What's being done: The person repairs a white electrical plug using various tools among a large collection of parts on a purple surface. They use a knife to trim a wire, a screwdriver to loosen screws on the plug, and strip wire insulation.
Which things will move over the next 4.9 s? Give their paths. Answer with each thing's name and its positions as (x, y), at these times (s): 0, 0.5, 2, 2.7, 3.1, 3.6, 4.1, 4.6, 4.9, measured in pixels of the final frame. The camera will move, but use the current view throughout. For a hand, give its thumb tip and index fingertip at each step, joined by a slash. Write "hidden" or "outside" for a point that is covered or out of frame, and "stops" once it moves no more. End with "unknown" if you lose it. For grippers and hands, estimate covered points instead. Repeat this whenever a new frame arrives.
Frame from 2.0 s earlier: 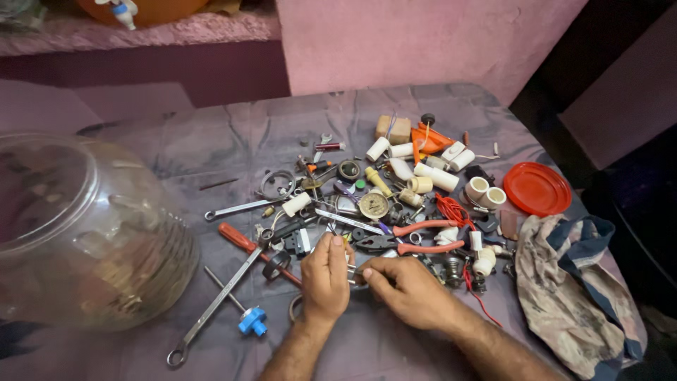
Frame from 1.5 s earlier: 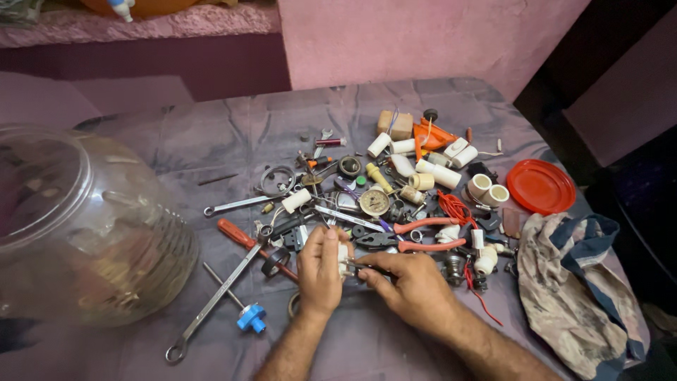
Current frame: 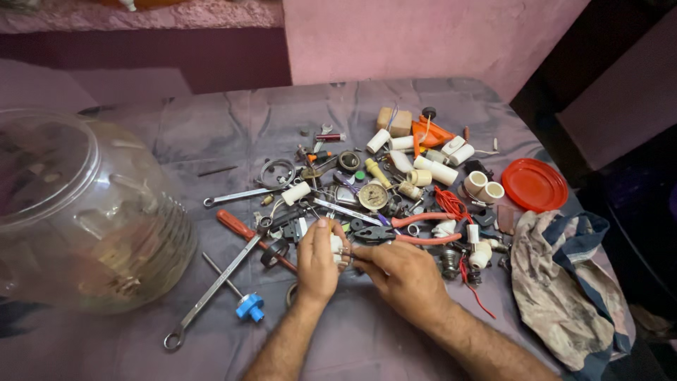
white three-pin plug: (336, 250) (333, 249) (341, 253) (335, 250) (302, 238) (298, 239) (299, 239) (299, 240) (294, 242)
thin dark metal blade: (353, 255) (356, 253) (355, 267) (356, 259) (389, 221) hidden hidden hidden hidden
left hand: (319, 221)/(340, 234) (309, 221)/(339, 233) (332, 230)/(345, 241) (320, 225)/(341, 235) (278, 210)/(301, 221) (279, 210)/(298, 221) (278, 210)/(299, 221) (280, 211)/(301, 222) (272, 212)/(296, 223)
right hand: (359, 268)/(359, 251) (367, 264)/(369, 250) (363, 266)/(365, 277) (359, 269)/(362, 255) (393, 230)/(396, 220) (410, 224)/(405, 211) (442, 202)/(441, 196) (411, 249)/(403, 229) (410, 250)/(415, 245)

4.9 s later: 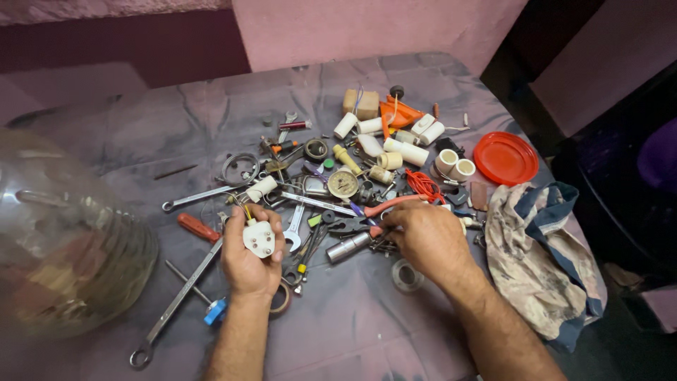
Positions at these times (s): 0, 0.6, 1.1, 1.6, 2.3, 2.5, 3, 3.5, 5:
white three-pin plug: (259, 239) (229, 235) (284, 242) (218, 229) (208, 228) (214, 228) (213, 227) (212, 232) hidden
long steel ring wrench: (186, 289) (186, 289) (186, 289) (186, 289) (186, 289) (186, 289) (186, 289) (207, 287) (348, 159)
left hand: (232, 210)/(259, 220) (191, 210)/(230, 214) (255, 209)/(289, 223) (184, 203)/(216, 210) (175, 205)/(205, 210) (180, 204)/(209, 210) (179, 204)/(209, 210) (173, 206)/(209, 210) (286, 206)/(257, 187)
right hand: (381, 237)/(386, 231) (384, 218)/(381, 207) (373, 225)/(371, 205) (308, 233)/(295, 216) (275, 216)/(267, 203) (283, 213)/(273, 204) (261, 230)/(255, 218) (254, 239)/(242, 226) (417, 175)/(401, 172)

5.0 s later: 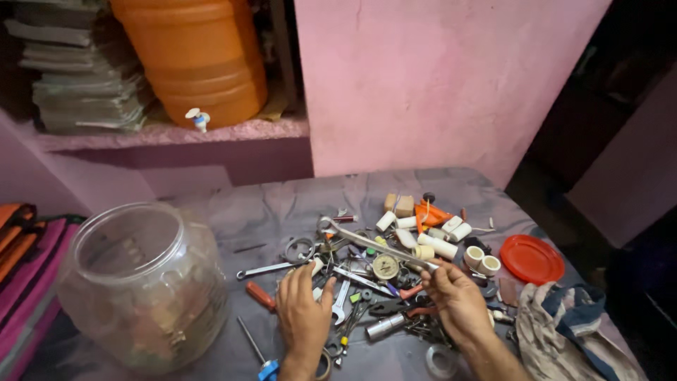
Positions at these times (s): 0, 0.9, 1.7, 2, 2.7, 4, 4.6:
long steel ring wrench: (383, 248) (339, 275) (210, 285) outside (145, 241) hidden hidden
left hand: (332, 280)/(312, 262) (322, 278)/(332, 270) (238, 279)/(242, 269) (7, 196)/outside (145, 245)/(141, 237) (296, 261)/(292, 258) (272, 261)/(281, 265)
right hand: (441, 265)/(427, 262) (402, 276)/(398, 260) (392, 288)/(393, 265) (388, 295)/(391, 270) (390, 299)/(401, 264) (385, 298)/(386, 271) (380, 304)/(379, 279)

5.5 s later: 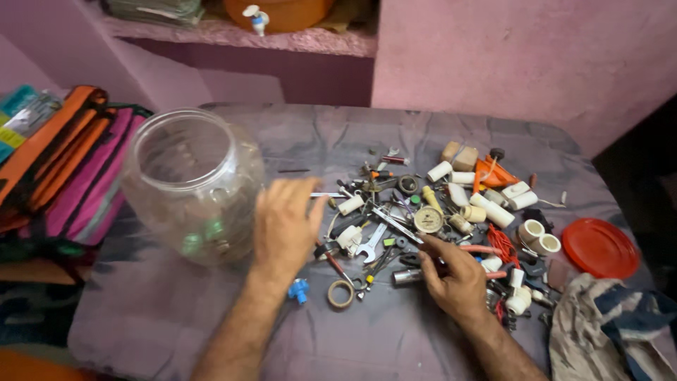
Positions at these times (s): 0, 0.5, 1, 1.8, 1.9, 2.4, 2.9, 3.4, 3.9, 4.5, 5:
white cylindrical capacitor with wires: (350, 204) (356, 203) (351, 185) (405, 260) (389, 254) (355, 236) (296, 224) (309, 224) (345, 223) (361, 228) (365, 236)
roll of reddish-brown tape: (340, 294) (340, 294) (340, 294) (340, 294) (340, 294) (340, 294) (340, 294) (346, 296) (462, 287) hidden hidden
thin dark metal blade: (420, 244) hidden hidden hidden hidden hidden (409, 255) hidden hidden hidden hidden
left hand: (326, 200)/(318, 184) (352, 214)/(346, 205) (351, 197)/(342, 180) (396, 259)/(403, 250) (380, 246)/(387, 237) (358, 220)/(358, 222) (286, 203)/(291, 208) (301, 209)/(306, 202) (339, 215)/(341, 204) (353, 219)/(362, 208) (359, 221)/(368, 215)
right hand: (421, 254)/(425, 236) (421, 253)/(420, 245) (427, 250)/(430, 236) (421, 268)/(425, 257) (441, 250)/(441, 242) (428, 251)/(428, 242) (414, 263)/(410, 253) (354, 314)/(350, 297) (460, 295)/(464, 292) (413, 317)/(418, 300) (395, 304)/(397, 294)

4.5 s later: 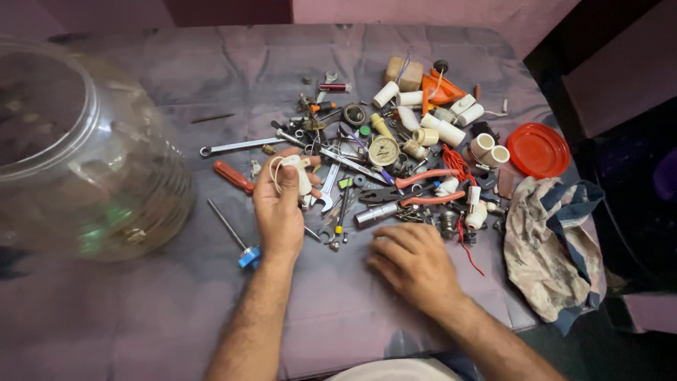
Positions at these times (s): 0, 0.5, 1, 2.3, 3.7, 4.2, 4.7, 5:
white cylindrical capacitor with wires: (299, 177) (306, 186) (322, 189) (319, 182) (334, 185) (326, 183) (333, 184) (345, 192)
thin dark metal blade: hidden hidden hidden (358, 172) (371, 179) stops
left hand: (287, 168)/(297, 152) (296, 170)/(305, 160) (315, 179)/(326, 169) (316, 178)/(318, 158) (344, 190)/(324, 163) (340, 188)/(320, 165) (330, 179)/(329, 161) (349, 193)/(343, 170)
right hand: (371, 262)/(375, 244) (351, 253)/(352, 242) (359, 216)/(363, 204) (365, 183)/(365, 170) (374, 189)/(377, 177) (382, 181)/(385, 174) (383, 184)/(388, 175) (381, 187)/(386, 178)

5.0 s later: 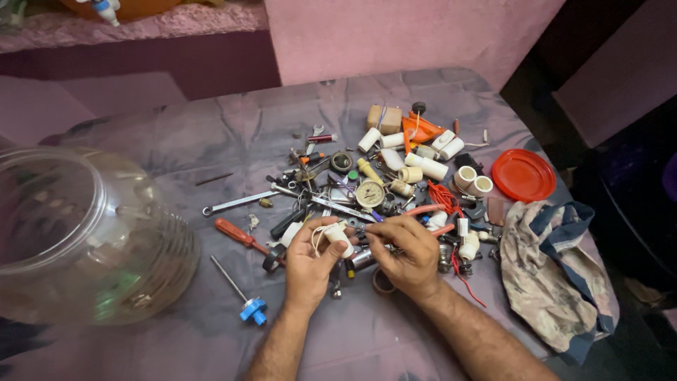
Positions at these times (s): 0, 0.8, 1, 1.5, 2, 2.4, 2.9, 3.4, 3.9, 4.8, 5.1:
white cylindrical capacitor with wires: (340, 240) (345, 238) (347, 238) (348, 240) (346, 248) (350, 250) (341, 243) (353, 245) (322, 241) (321, 241) (328, 248)
left hand: (343, 241)/(336, 219) (356, 250)/(327, 211) (358, 250)/(333, 214) (356, 253)/(332, 212) (341, 240)/(345, 220) (345, 242)/(350, 227) (340, 236)/(339, 223) (368, 242)/(360, 230) (336, 236)/(331, 232) (339, 232)/(335, 234) (330, 230)/(333, 229)
right hand: (371, 234)/(373, 225) (364, 248)/(368, 236) (362, 244)/(370, 219) (361, 242)/(352, 227) (364, 238)/(360, 226) (366, 235)/(366, 226) (397, 233)/(395, 228) (362, 251)/(378, 237) (193, 140)/(182, 123) (373, 159)/(373, 157) (374, 152)/(375, 146)

